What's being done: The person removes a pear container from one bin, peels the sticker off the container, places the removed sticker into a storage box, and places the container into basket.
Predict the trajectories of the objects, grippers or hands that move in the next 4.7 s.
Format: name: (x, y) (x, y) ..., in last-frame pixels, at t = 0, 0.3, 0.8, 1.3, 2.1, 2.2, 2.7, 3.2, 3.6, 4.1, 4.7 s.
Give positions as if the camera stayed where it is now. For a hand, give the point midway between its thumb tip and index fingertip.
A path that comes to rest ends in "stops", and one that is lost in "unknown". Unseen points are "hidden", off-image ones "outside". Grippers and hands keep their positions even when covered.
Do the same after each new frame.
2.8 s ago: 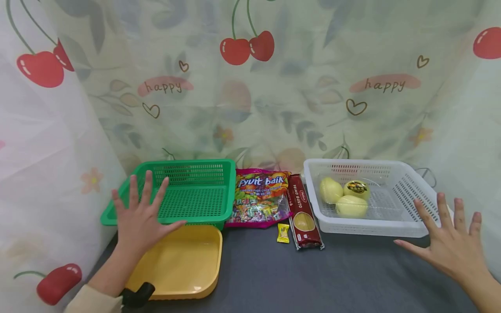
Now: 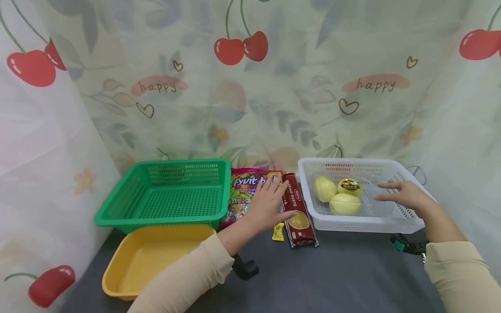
round black and yellow sticker: (350, 185) (350, 185) (350, 185) (350, 185) (349, 185) (349, 184) (347, 182) (345, 178) stops
left hand: (291, 195) (298, 194) (312, 196) (315, 196) stops

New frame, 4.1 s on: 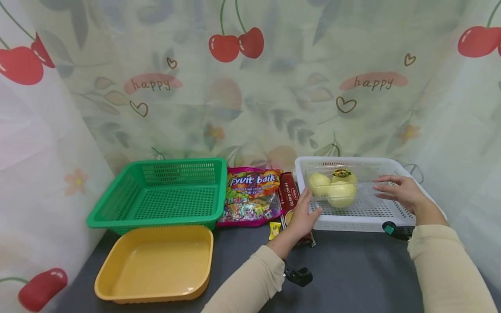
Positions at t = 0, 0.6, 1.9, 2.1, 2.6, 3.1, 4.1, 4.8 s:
clear plastic container of pears: (344, 185) (347, 186) (357, 184) (357, 181) (353, 178) (343, 179) (316, 205) (297, 237)
round black and yellow sticker: (341, 173) (344, 174) (357, 171) (357, 168) (351, 164) (342, 166) (315, 190) (296, 223)
left hand: (315, 197) (314, 197) (314, 192) (314, 189) (319, 177) (317, 184) (287, 216) (265, 252)
right hand: (366, 183) (370, 182) (389, 183) (391, 182) (390, 181) (384, 187) (362, 214) (342, 234)

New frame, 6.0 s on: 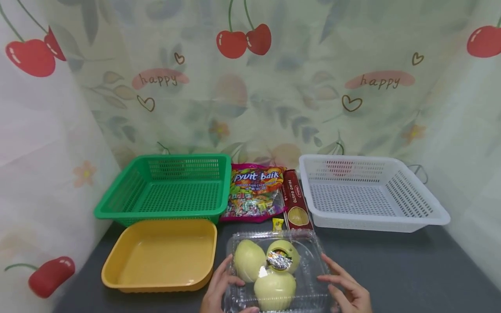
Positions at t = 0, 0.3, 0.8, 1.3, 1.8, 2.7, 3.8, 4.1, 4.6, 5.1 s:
right hand: (319, 271) (318, 273) (316, 276) (316, 271) (324, 261) (299, 240) (275, 242) (272, 246) (273, 248) (274, 250)

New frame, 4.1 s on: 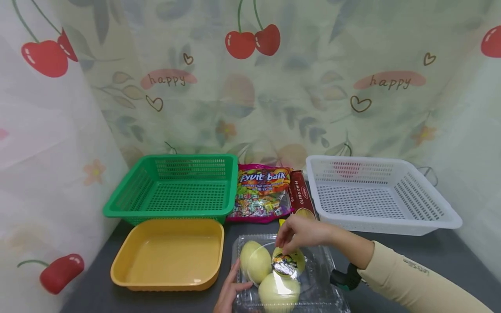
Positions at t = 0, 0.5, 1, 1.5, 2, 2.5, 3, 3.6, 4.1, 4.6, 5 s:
round black and yellow sticker: (285, 263) (285, 265) (285, 265) (285, 265) (284, 265) (285, 265) (285, 264) (286, 252) (278, 245) (269, 240) (254, 236)
left hand: (259, 290) (259, 290) (258, 291) (258, 291) (259, 290) (259, 290) (260, 290) (259, 290) (258, 290) (235, 273) (208, 257)
right hand: (279, 247) (280, 249) (281, 251) (281, 252) (282, 251) (282, 250) (282, 250) (283, 239) (279, 230) (269, 225) (257, 224)

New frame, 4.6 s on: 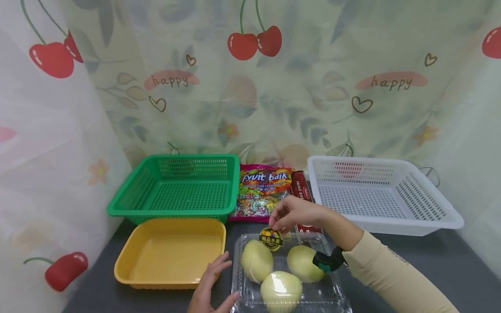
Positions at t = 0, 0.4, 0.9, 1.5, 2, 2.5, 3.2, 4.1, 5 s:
round black and yellow sticker: (271, 239) (256, 236) (237, 234) (222, 229) (215, 229) (204, 233) (188, 236) (175, 241) (178, 268)
left hand: (237, 272) (210, 256) (173, 243) (149, 235) (140, 237) stops
right hand: (271, 225) (259, 223) (241, 221) (226, 217) (219, 217) (209, 219) (194, 223) (185, 229) (181, 228)

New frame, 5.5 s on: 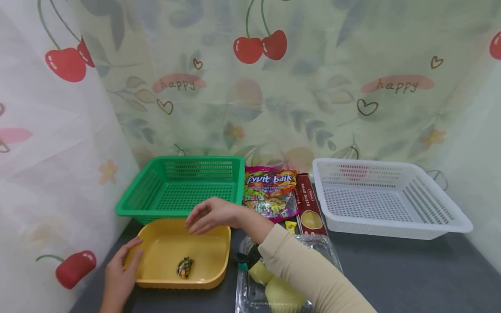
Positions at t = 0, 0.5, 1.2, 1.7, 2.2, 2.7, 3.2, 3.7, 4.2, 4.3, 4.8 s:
left hand: (147, 239) (153, 234) (175, 233) (185, 241) (198, 249) (217, 261) (234, 270) (248, 283) (255, 288) (256, 289) (260, 291)
right hand: (193, 224) (213, 217) (254, 216) (281, 221) (303, 234) (326, 253) (346, 263) (345, 273) (335, 278) (334, 279) (327, 287)

